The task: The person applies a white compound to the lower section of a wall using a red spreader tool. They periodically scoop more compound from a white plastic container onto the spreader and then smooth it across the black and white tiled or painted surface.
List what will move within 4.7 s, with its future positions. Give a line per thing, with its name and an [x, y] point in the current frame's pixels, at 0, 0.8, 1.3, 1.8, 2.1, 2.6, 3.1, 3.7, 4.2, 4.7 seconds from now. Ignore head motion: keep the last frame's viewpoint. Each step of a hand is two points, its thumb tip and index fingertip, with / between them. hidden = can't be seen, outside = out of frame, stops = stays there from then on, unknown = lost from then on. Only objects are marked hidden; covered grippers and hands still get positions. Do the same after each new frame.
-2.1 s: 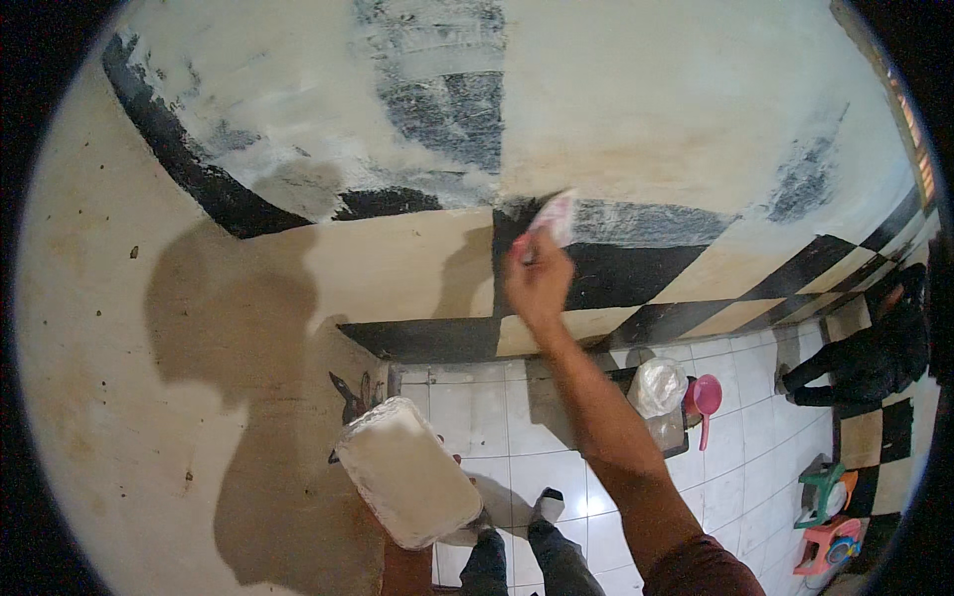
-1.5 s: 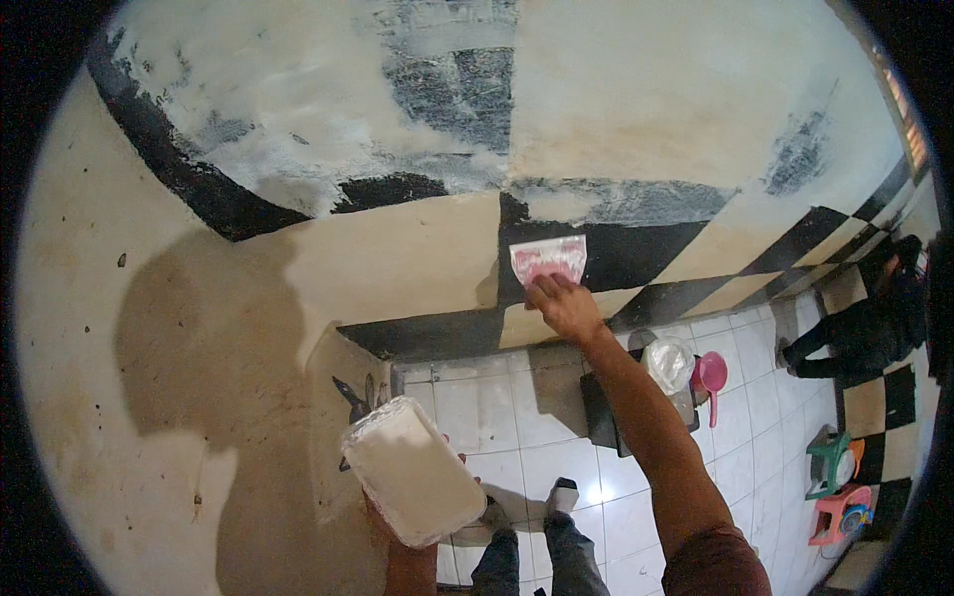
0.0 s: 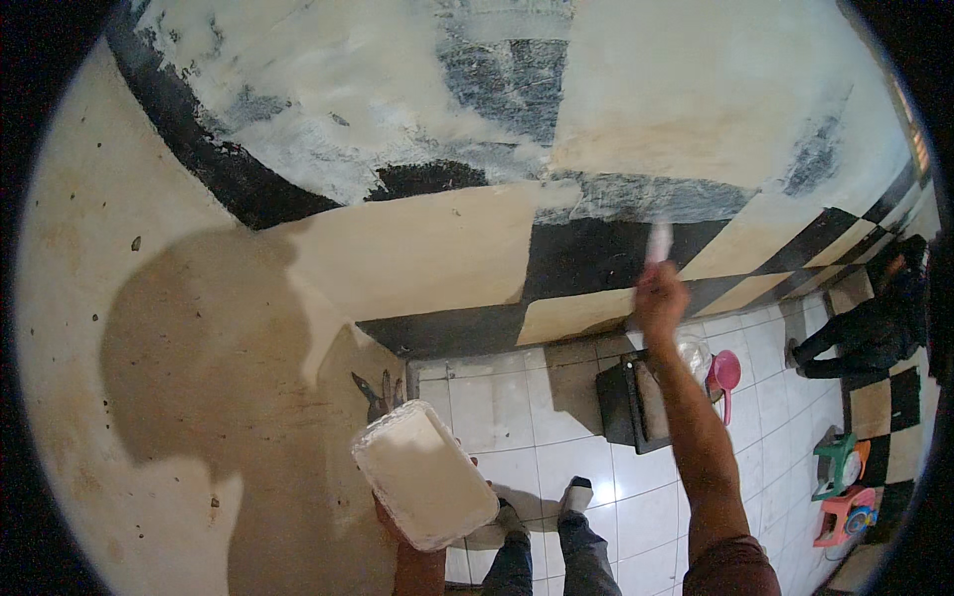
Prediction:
red plastic spreader: [657, 247] [431, 303] [592, 516] [654, 538] [627, 543] [704, 535] [711, 549] [639, 580] [684, 579] [706, 582]
white rectangular compound container: [423, 475] [425, 480] [506, 493] [539, 500] [563, 509] [576, 538] [582, 526] [606, 559] [628, 555] [596, 579]
left hand: [366, 483]/[405, 436] [369, 496]/[401, 446] [444, 489]/[494, 437] [471, 501]/[515, 460] [492, 497]/[541, 464] [499, 531]/[573, 492] [492, 515]/[567, 474] [510, 543]/[610, 500] [534, 541]/[630, 495] [495, 561]/[618, 503]
right hand: [645, 273]/[647, 270] [448, 357]/[457, 344] [607, 519]/[606, 497] [685, 519]/[673, 498] [658, 525]/[645, 497] [759, 493]/[735, 489] [765, 511]/[738, 503] [694, 549]/[676, 538] [742, 540]/[714, 543] [763, 534]/[729, 558]

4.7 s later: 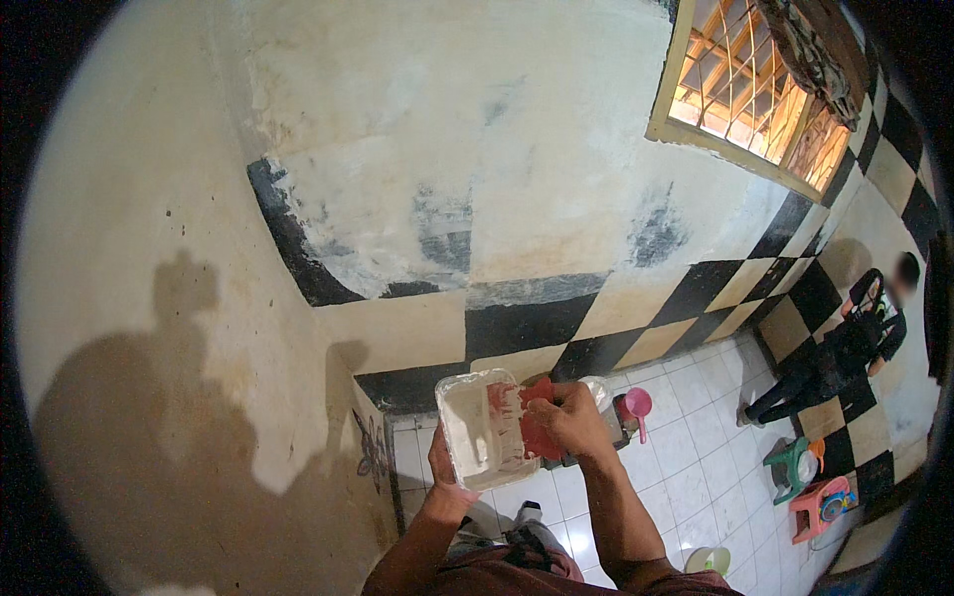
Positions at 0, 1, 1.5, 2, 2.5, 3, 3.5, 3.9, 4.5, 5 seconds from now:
red plastic spreader: [522, 422] [506, 413] [504, 374] [468, 313] [445, 326] [439, 281] [451, 332] [452, 318] [438, 331] [424, 328]
white rectangular compound container: [483, 429] [467, 421] [459, 393] [419, 382] [378, 379] [364, 372] [367, 371] [365, 369] [372, 368] [358, 367]
left hand: [444, 413]/[484, 394] [427, 404]/[467, 387] [422, 396]/[444, 373] [391, 390]/[401, 370] [340, 389]/[358, 364] [324, 376]/[345, 352] [329, 374]/[347, 353] [327, 375]/[345, 354] [333, 371]/[352, 351] [322, 373]/[339, 350]
right hand: [534, 397]/[533, 416] [522, 391]/[514, 395] [528, 359]/[517, 359] [491, 315]/[488, 312] [458, 327]/[454, 326] [464, 270]/[461, 273] [462, 336]/[457, 338] [469, 318]/[463, 319] [450, 328]/[447, 328] [437, 325]/[431, 329]

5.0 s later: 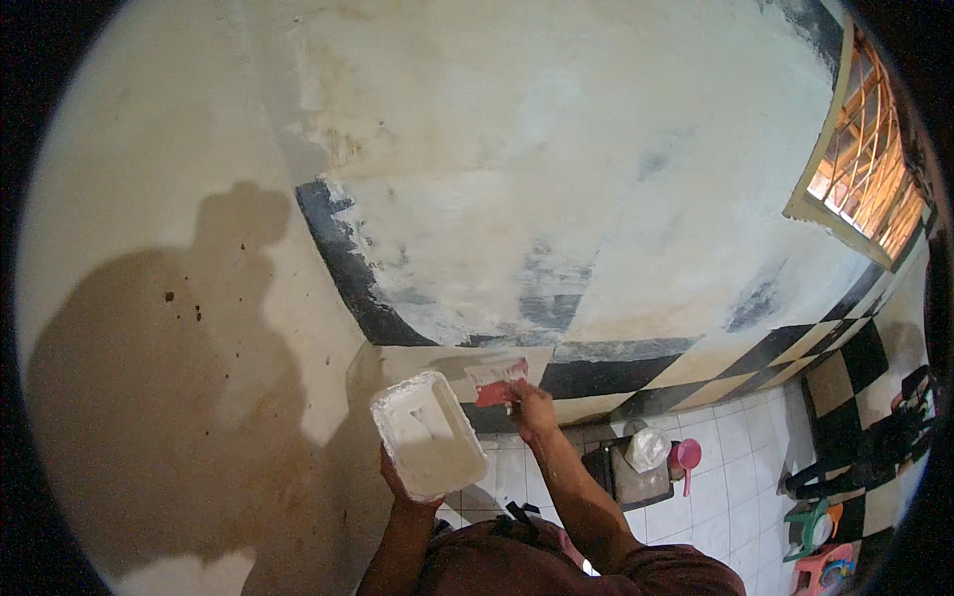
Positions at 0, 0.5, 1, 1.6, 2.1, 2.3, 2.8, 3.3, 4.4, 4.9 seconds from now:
red plastic spreader: [501, 383] [547, 318] [540, 376] [561, 352] [495, 340] [556, 354] [554, 301] [577, 369] [541, 355] [586, 374]
white rectangular compound container: [428, 435] [422, 442] [448, 434] [443, 435] [436, 436] [446, 437] [445, 440] [438, 445] [426, 449] [417, 450]
left hand: [384, 438]/[407, 413] [380, 444]/[404, 417] [404, 431]/[429, 409] [396, 435]/[429, 412] [390, 435]/[442, 407] [393, 433]/[443, 404] [398, 436]/[438, 409] [395, 443]/[418, 420] [391, 443]/[414, 420] [380, 455]/[393, 433]
right hand: [516, 381]/[508, 385] [572, 315]/[568, 323] [554, 374]/[548, 378] [570, 357]/[563, 365] [474, 363]/[483, 352] [544, 385]/[547, 377] [542, 339]/[538, 316] [570, 390]/[574, 387] [522, 363]/[529, 358] [574, 384]/[574, 386]

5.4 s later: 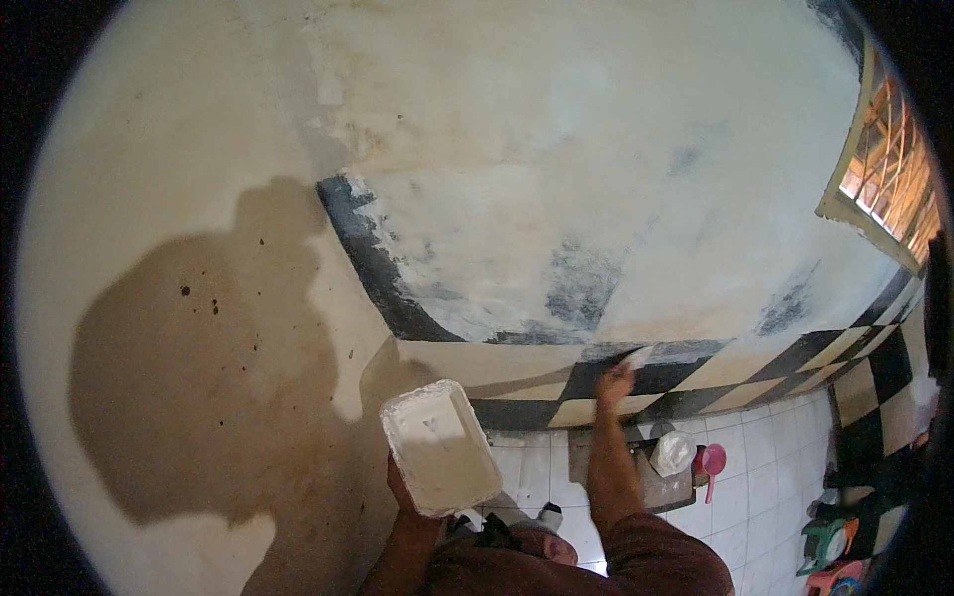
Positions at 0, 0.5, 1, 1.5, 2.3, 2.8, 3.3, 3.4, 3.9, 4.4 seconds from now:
red plastic spreader: [635, 361] [518, 386] [605, 293] [550, 386] [562, 378] [559, 329] [591, 294] [577, 346] [746, 247] [469, 321]
white rectangular compound container: [441, 448] [440, 448] [448, 444] [451, 446] [450, 448] [456, 447] [464, 444] [465, 444] [457, 446] [445, 455]
left hand: [397, 446]/[421, 424] [391, 449]/[415, 425] [401, 442]/[427, 419] [404, 445]/[429, 419] [401, 448]/[436, 423] [409, 444]/[433, 425] [412, 444]/[440, 418] [417, 439]/[445, 415] [409, 443]/[444, 420] [401, 451]/[433, 426]
right hand: [622, 365]/[624, 364] [516, 384]/[518, 390] [586, 327]/[594, 327] [537, 406]/[538, 389] [550, 401]/[552, 383] [578, 317]/[581, 315] [567, 334]/[569, 321] [564, 370]/[563, 355] [728, 255]/[731, 277] [466, 355]/[460, 338]

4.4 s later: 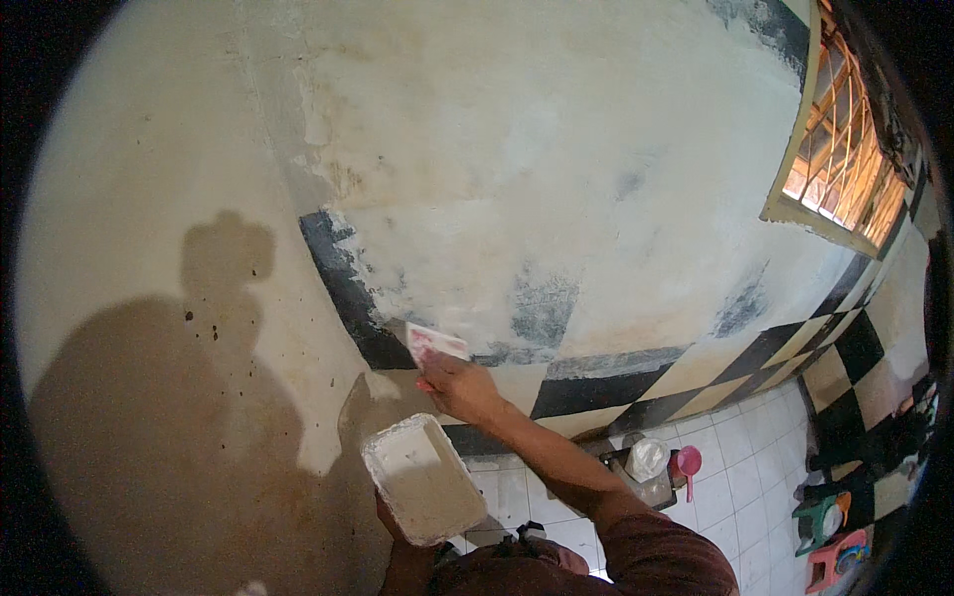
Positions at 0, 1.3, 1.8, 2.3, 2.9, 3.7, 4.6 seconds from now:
red plastic spreader: [435, 349] [531, 382] [554, 302] [576, 370] [606, 455] [624, 429] [620, 434]
white rectangular compound container: [423, 478] [448, 472] [453, 477] [483, 469] [560, 464] [589, 445] [581, 443]
left hand: [381, 478]/[409, 452] [410, 467]/[436, 446] [416, 472]/[443, 446] [439, 468]/[461, 446] [523, 460]/[548, 440] [552, 441]/[582, 421] [542, 439]/[572, 418]
right hand: [434, 380]/[428, 365] [530, 407]/[522, 394] [546, 339]/[541, 328] [582, 399]/[580, 395] [613, 446]/[608, 442] [636, 420]/[652, 421] [641, 418]/[631, 416]

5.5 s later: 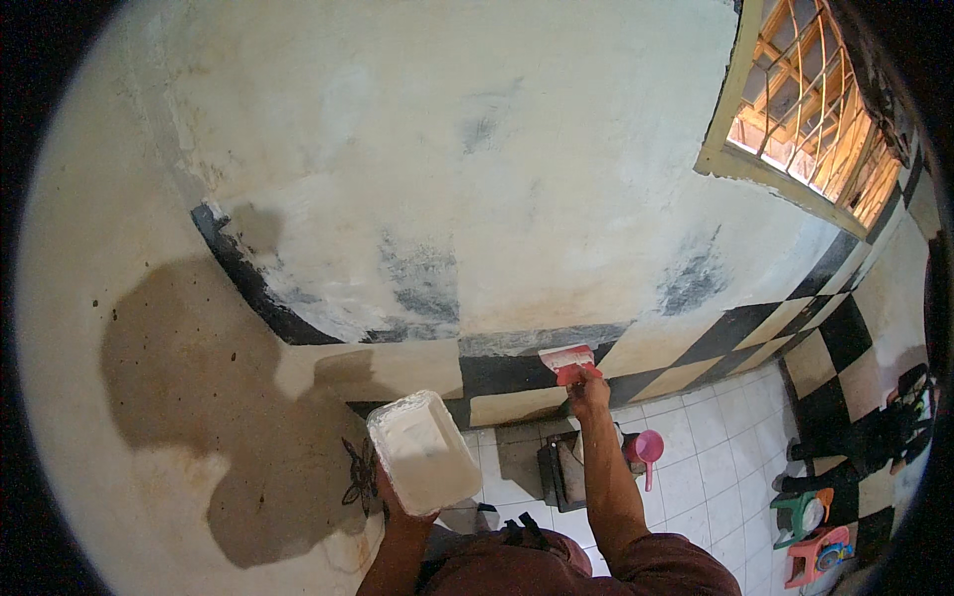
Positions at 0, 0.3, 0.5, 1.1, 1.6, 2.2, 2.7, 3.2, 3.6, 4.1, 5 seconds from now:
red plastic spreader: [569, 362] [583, 332] [594, 320] [583, 367] [575, 327] [553, 364] [537, 371] [511, 336] [527, 367] [511, 362] [503, 383]
white rectangular compound container: [423, 453] [437, 446] [426, 448] [441, 446] [438, 446] [430, 449] [432, 448] [424, 453] [426, 449] [420, 455] [423, 458]
left hand: [377, 455]/[404, 429] [385, 447]/[415, 422] [381, 448]/[417, 422] [392, 442]/[419, 416] [391, 446]/[424, 422] [380, 451]/[411, 423] [387, 451]/[412, 427] [375, 456]/[400, 428] [378, 451]/[401, 424] [369, 461]/[402, 430] [379, 462]/[403, 438]
right hand: [581, 365]/[580, 362] [596, 323]/[596, 325] [613, 317]/[612, 320] [590, 368]/[588, 366] [584, 325]/[578, 323] [563, 364]/[557, 360] [546, 378]/[542, 372] [521, 341]/[515, 339] [533, 365]/[524, 363] [527, 364]/[521, 362] [503, 390]/[494, 392]

